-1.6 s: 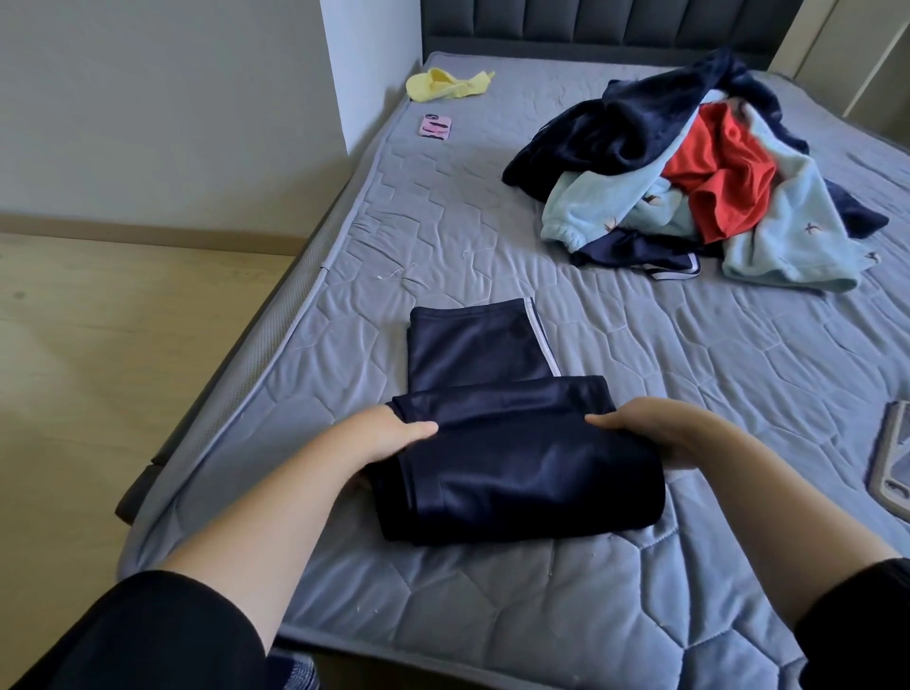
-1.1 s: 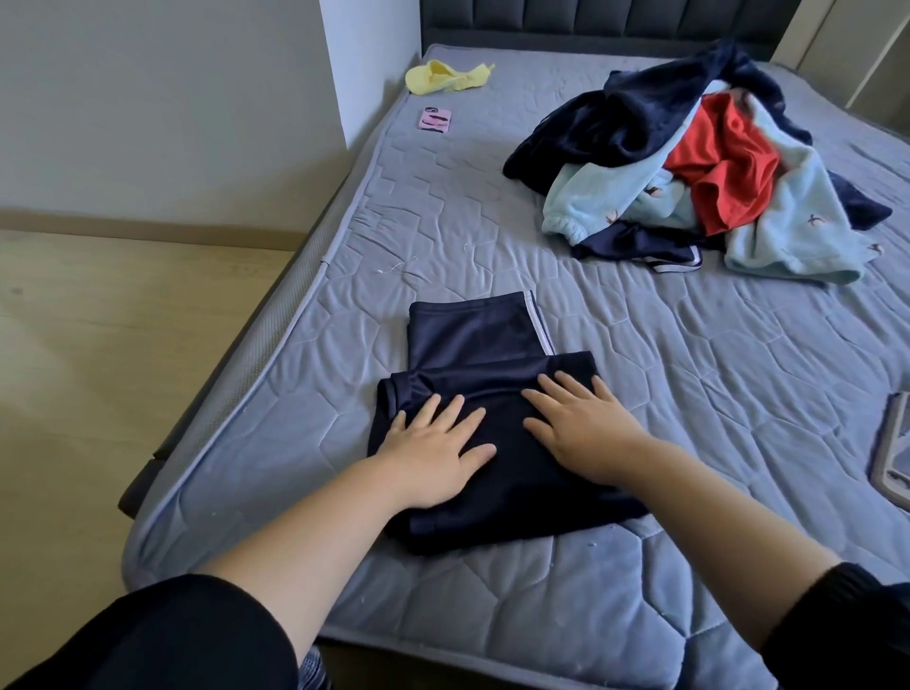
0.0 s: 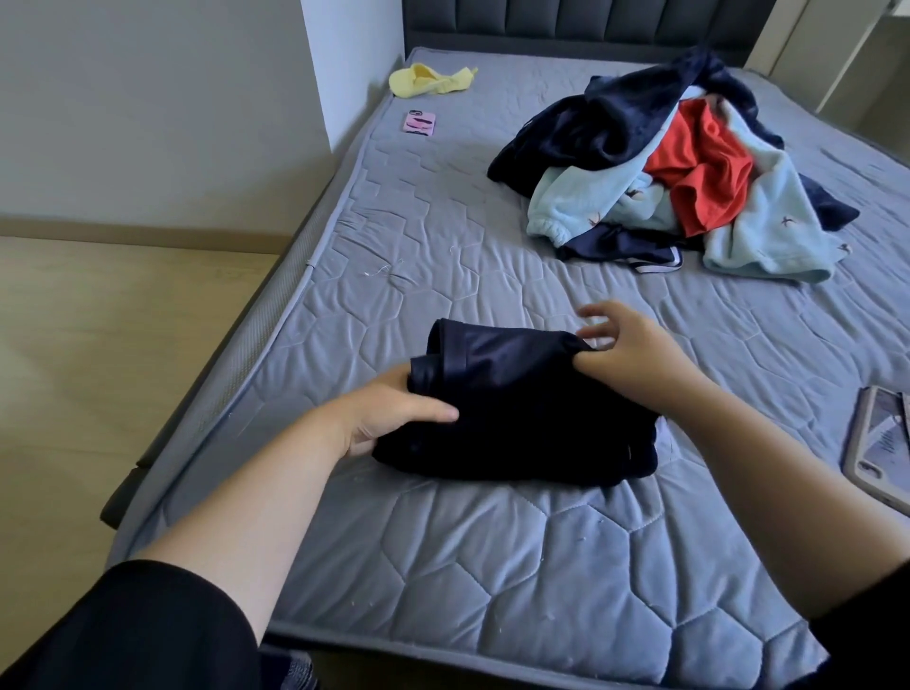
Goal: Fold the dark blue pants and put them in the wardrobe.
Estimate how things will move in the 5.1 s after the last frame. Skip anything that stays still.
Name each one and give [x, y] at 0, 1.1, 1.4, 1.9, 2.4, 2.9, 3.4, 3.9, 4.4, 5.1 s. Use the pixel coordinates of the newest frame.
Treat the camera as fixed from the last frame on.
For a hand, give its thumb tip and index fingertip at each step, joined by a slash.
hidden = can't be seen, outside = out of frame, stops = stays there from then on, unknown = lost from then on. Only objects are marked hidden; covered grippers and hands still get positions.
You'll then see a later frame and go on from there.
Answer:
dark blue pants with white stripes: [519, 405] [487, 400] [491, 398] [496, 415] [514, 368] [505, 377] [513, 375] [511, 369] [488, 403] [495, 401]
left hand: [459, 421]/[469, 385] [464, 386]/[466, 347] [419, 371]/[394, 339] [441, 390]/[436, 387] [457, 423]/[520, 381] [514, 396]/[499, 362] [504, 407]/[506, 417] [557, 377]/[513, 359] [461, 428]/[470, 389] [476, 336]/[475, 346]
right hand: [571, 356]/[567, 315] [493, 377]/[493, 337] [556, 366]/[572, 376] [545, 372]/[544, 393] [638, 338]/[616, 305] [541, 315]/[557, 323] [573, 285]/[570, 322] [562, 318]/[562, 343] [573, 367]/[575, 402] [553, 333]/[540, 342]

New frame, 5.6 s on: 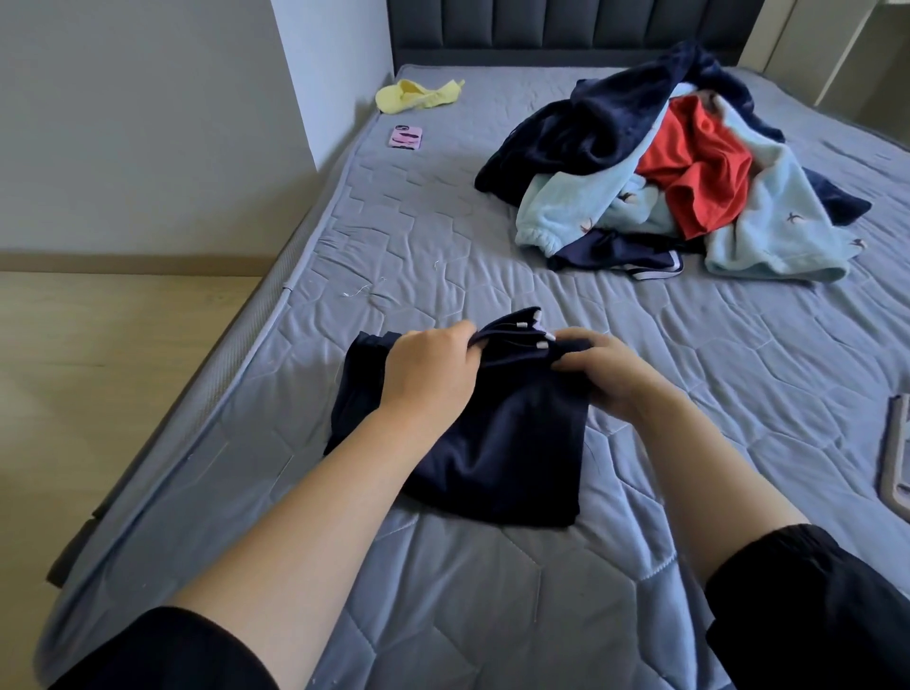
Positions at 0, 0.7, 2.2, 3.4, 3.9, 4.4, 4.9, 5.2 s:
dark blue pants with white stripes: [481, 427] [456, 418] [468, 431] outside hidden hidden hidden hidden
left hand: [475, 332]/[465, 336] [434, 296]/[423, 306] [420, 384]/[402, 388] [284, 1]/[298, 40] unknown
right hand: [551, 368]/[533, 345] [455, 392]/[453, 359] [522, 384]/[528, 407] outside unknown

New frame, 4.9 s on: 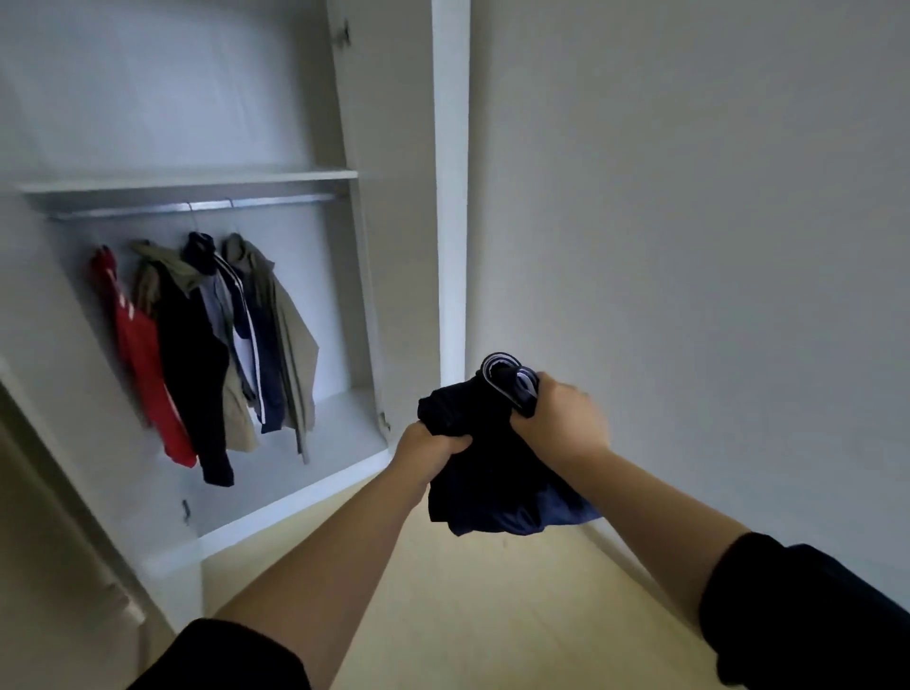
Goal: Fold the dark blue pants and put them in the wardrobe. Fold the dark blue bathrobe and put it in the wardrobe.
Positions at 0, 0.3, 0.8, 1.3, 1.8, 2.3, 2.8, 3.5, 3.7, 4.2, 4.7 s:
dark blue pants with white stripes: [495, 455] [359, 310] [305, 237] [241, 142] [128, 90] [144, 138] [123, 146] [90, 143] [90, 142] [90, 136] hidden
left hand: [472, 438]/[459, 423] [362, 326]/[352, 317] [295, 257]/[288, 251] [223, 160]/[207, 151] [95, 108]/[76, 83] [133, 154]/[138, 150] [114, 177]/[102, 161] [81, 171]/[69, 159] [84, 168]/[71, 157] [203, 143]/[202, 119] [381, 194]/[387, 163]
right hand: [521, 402]/[529, 392] [395, 292]/[403, 288] [324, 231]/[329, 229] [255, 138]/[257, 133] [161, 98]/[158, 88] [170, 160]/[154, 147] [152, 173]/[135, 161] [110, 166]/[112, 159] [117, 165]/[118, 152] [232, 142]/[241, 129] [404, 184]/[422, 166]

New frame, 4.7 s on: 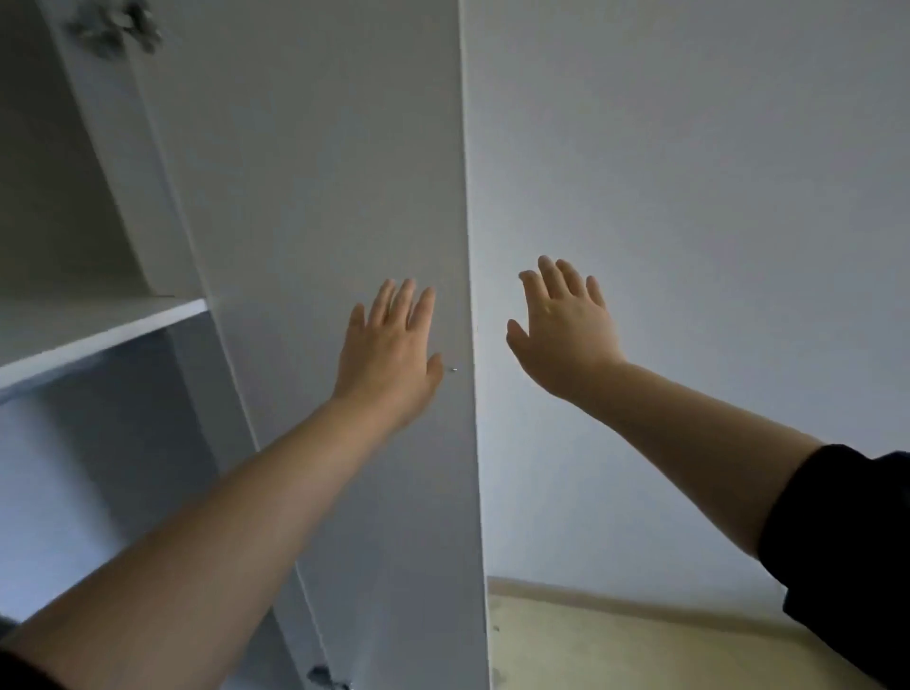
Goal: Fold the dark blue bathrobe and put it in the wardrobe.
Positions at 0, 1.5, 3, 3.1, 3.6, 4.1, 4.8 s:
left hand: [436, 344]/[423, 279] outside outside outside outside outside outside
right hand: [512, 314]/[526, 272] outside outside outside outside outside outside

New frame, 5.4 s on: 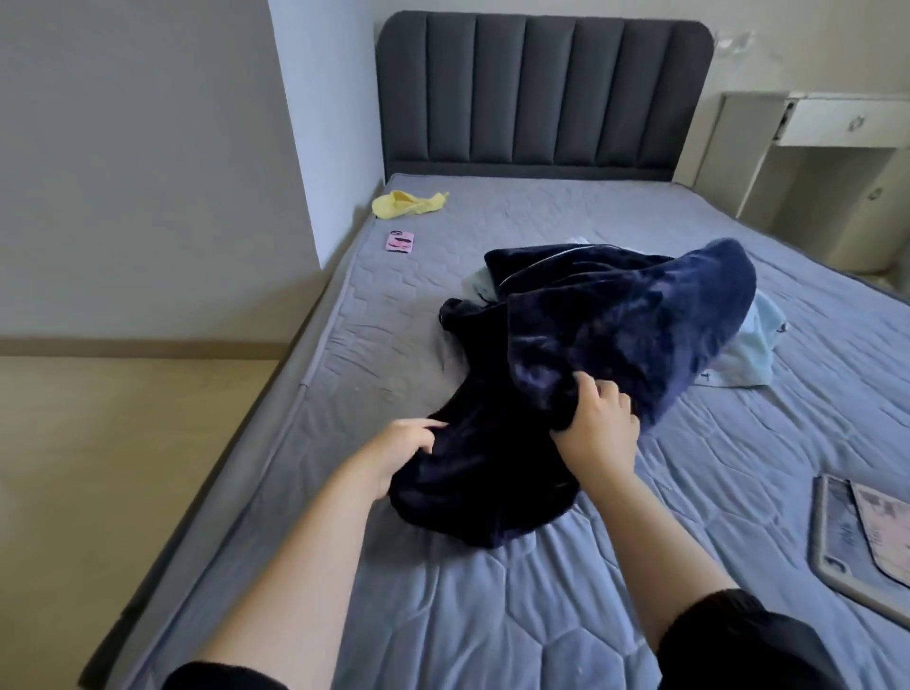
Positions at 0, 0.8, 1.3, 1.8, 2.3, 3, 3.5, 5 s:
dark blue plush bathrobe: [569, 363] [540, 381] [552, 374] [570, 275] [447, 92] [437, 205] [406, 383] [490, 129]
left hand: [432, 453]/[460, 431] [477, 398]/[449, 321] [565, 316]/[576, 302] [560, 116]/[564, 112] outside outside [189, 74]/[196, 105] outside
right hand: [554, 422]/[577, 385] [578, 366]/[566, 359] [592, 313]/[581, 293] [582, 300]/[580, 310] outside outside [550, 309]/[546, 303] outside

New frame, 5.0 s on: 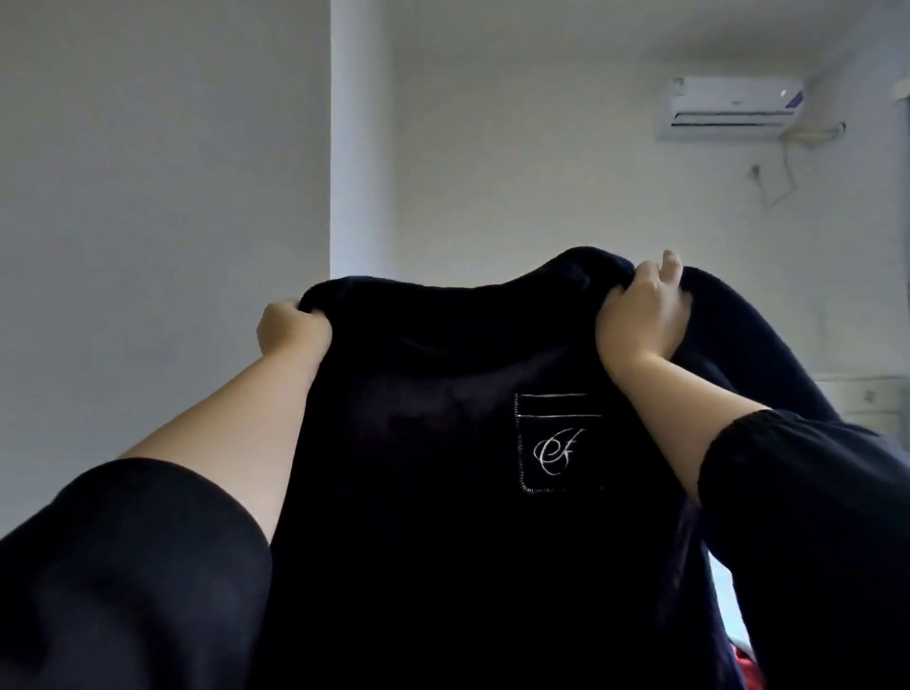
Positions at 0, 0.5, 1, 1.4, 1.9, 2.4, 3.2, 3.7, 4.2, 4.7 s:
dark blue plush bathrobe: [491, 484] outside outside outside outside outside outside outside outside outside
left hand: [305, 317]/[315, 325] outside outside/[382, 683] [392, 608]/[394, 608] outside outside outside outside outside outside
right hand: [633, 285]/[636, 281] [549, 655]/[562, 641] outside/[531, 656] [515, 585]/[521, 575] outside/[498, 685] outside outside outside outside outside

